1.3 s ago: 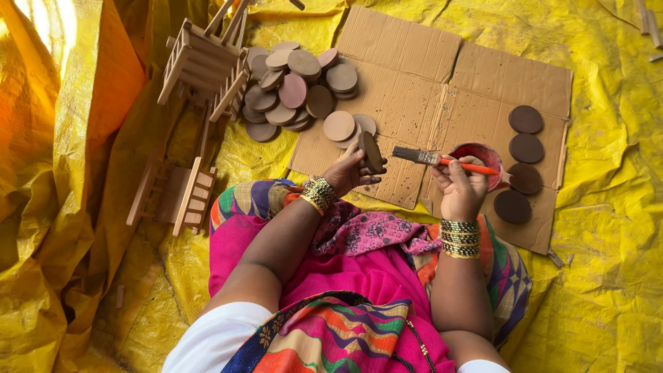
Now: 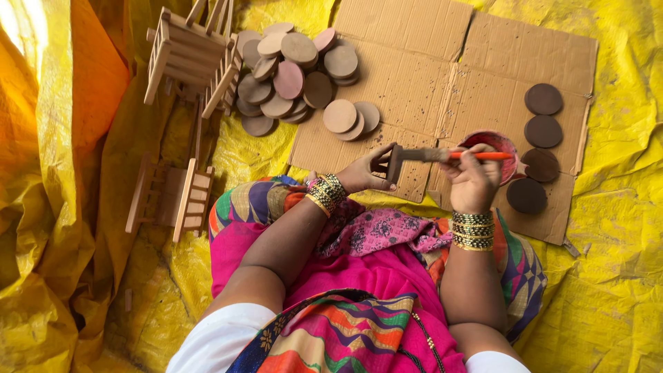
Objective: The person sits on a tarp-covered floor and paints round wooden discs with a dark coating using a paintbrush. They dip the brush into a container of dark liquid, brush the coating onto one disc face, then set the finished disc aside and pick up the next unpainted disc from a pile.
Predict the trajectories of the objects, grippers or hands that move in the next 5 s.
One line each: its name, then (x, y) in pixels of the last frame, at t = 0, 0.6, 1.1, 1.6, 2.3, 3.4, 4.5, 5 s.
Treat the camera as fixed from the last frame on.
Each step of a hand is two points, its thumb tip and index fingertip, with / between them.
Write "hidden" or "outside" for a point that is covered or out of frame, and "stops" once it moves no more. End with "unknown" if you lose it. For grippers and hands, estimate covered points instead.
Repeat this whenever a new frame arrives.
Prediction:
dark brown wooden disc: (395, 165) (383, 154) (382, 156) (381, 155) (385, 155) (379, 147) stops
orange-handled paintbrush: (456, 155) (440, 152) (436, 160) (433, 161) (437, 162) (449, 164) (456, 160) (450, 160)
left hand: (391, 189)/(394, 142) (376, 163)/(387, 140) (373, 166)/(391, 143) (367, 166)/(387, 149) (371, 165)/(390, 147) (365, 155)/(385, 141) (371, 138)/(384, 140) (359, 132)/(394, 150)
right hand: (468, 154)/(471, 151) (452, 152)/(458, 148) (449, 159)/(453, 153) (444, 160)/(452, 155) (449, 163)/(455, 158) (458, 164)/(467, 159) (464, 160)/(472, 156) (459, 158)/(466, 153)

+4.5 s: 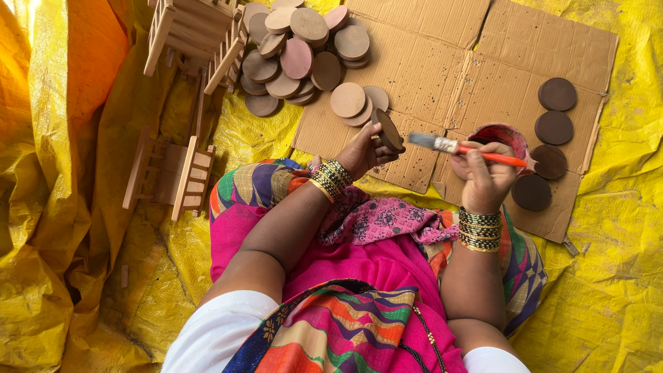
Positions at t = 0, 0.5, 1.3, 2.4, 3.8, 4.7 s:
dark brown wooden disc: (387, 130) (385, 131) (390, 150) (392, 151) (396, 144) (393, 138)
orange-handled paintbrush: (466, 150) (458, 150) (445, 147) (477, 161) (440, 150) (452, 153)
left hand: (379, 123)/(392, 126) (367, 116)/(401, 137) (370, 137)/(406, 148) (395, 177)/(376, 114) (395, 171)/(381, 113) (393, 165)/(381, 107)
right hand: (474, 151)/(482, 147) (469, 149)/(476, 144) (456, 150)/(463, 145) (488, 161)/(497, 157) (445, 153)/(453, 150) (462, 151)/(467, 147)

